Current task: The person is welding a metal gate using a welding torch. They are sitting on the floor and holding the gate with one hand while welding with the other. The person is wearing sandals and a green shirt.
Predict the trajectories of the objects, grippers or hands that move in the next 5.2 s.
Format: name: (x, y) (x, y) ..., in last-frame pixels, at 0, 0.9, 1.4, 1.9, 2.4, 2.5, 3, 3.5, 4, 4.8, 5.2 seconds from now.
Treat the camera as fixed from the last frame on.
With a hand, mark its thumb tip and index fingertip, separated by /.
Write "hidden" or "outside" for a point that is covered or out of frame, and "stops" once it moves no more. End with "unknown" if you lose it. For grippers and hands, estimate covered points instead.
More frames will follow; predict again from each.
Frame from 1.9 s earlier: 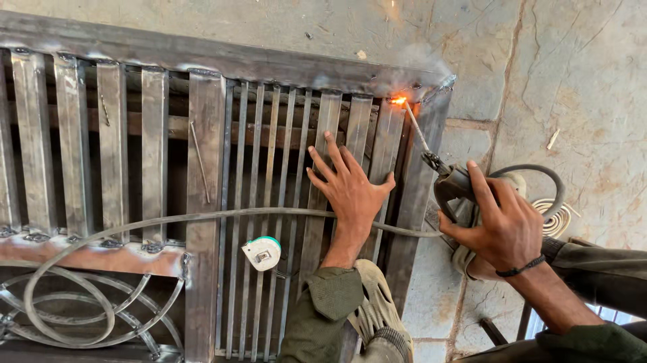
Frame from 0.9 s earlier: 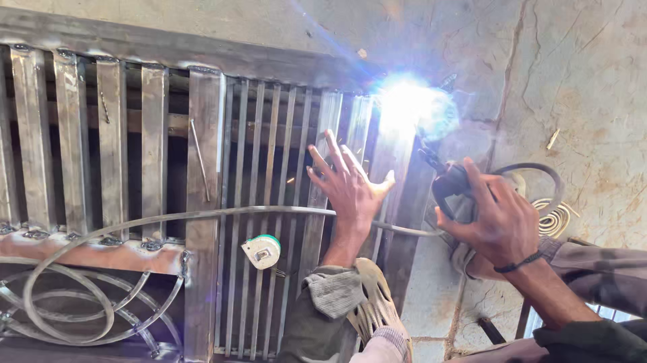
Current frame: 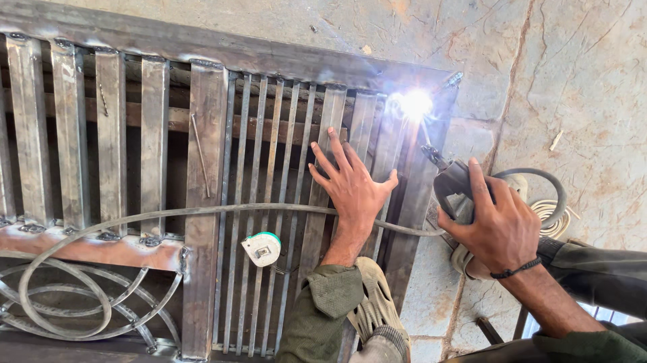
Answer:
black welding electrode holder with rod: (454, 182) (435, 175) stops
right hand: (439, 213)/(472, 161) (425, 212)/(454, 156) stops

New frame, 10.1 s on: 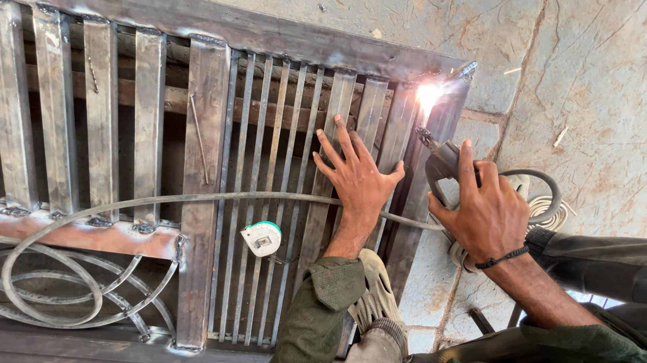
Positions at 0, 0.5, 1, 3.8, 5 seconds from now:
black welding electrode holder with rod: (443, 162) (444, 170) (499, 169) hidden outside
left hand: (399, 163)/(349, 133) (400, 161)/(348, 122) (400, 165)/(349, 134) outside outside
right hand: (431, 198)/(466, 145) (435, 203)/(462, 151) (463, 197)/(512, 150) unknown

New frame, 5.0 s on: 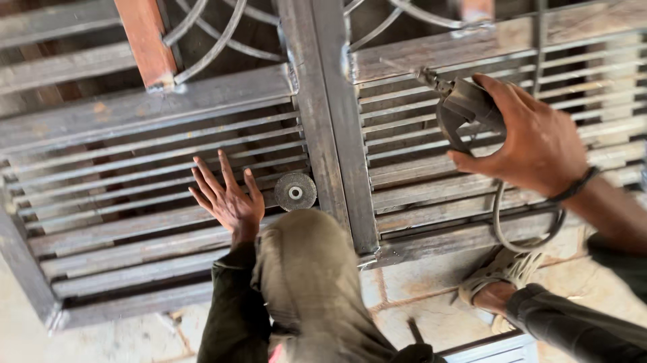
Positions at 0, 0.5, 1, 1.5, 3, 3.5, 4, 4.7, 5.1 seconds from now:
black welding electrode holder with rod: (467, 109) (556, 162) (642, 214) (533, 137) (417, 137) (418, 136) (419, 139) (413, 132) (418, 132)
left hand: (247, 170)/(219, 150) (240, 167)/(223, 159) (240, 166)/(224, 155) (240, 164)/(224, 151) (246, 161)/(227, 153) (246, 159)/(224, 151) (366, 154)/(331, 125) stops

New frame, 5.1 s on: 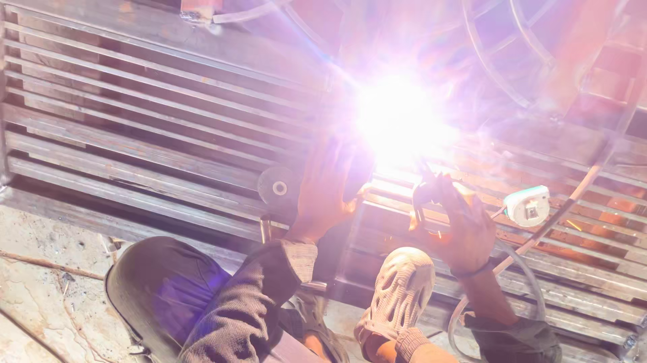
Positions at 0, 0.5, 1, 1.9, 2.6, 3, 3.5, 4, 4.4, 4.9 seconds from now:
black welding electrode holder with rod: (431, 195) (441, 197) (443, 197) (442, 180) (440, 180) stops
left hand: (366, 187)/(350, 145) (372, 207)/(372, 187) (375, 214)/(375, 195) stops
right hand: (418, 211)/(436, 185) (421, 215)/(458, 179) (429, 217)/(460, 180) (435, 198)/(447, 165) stops

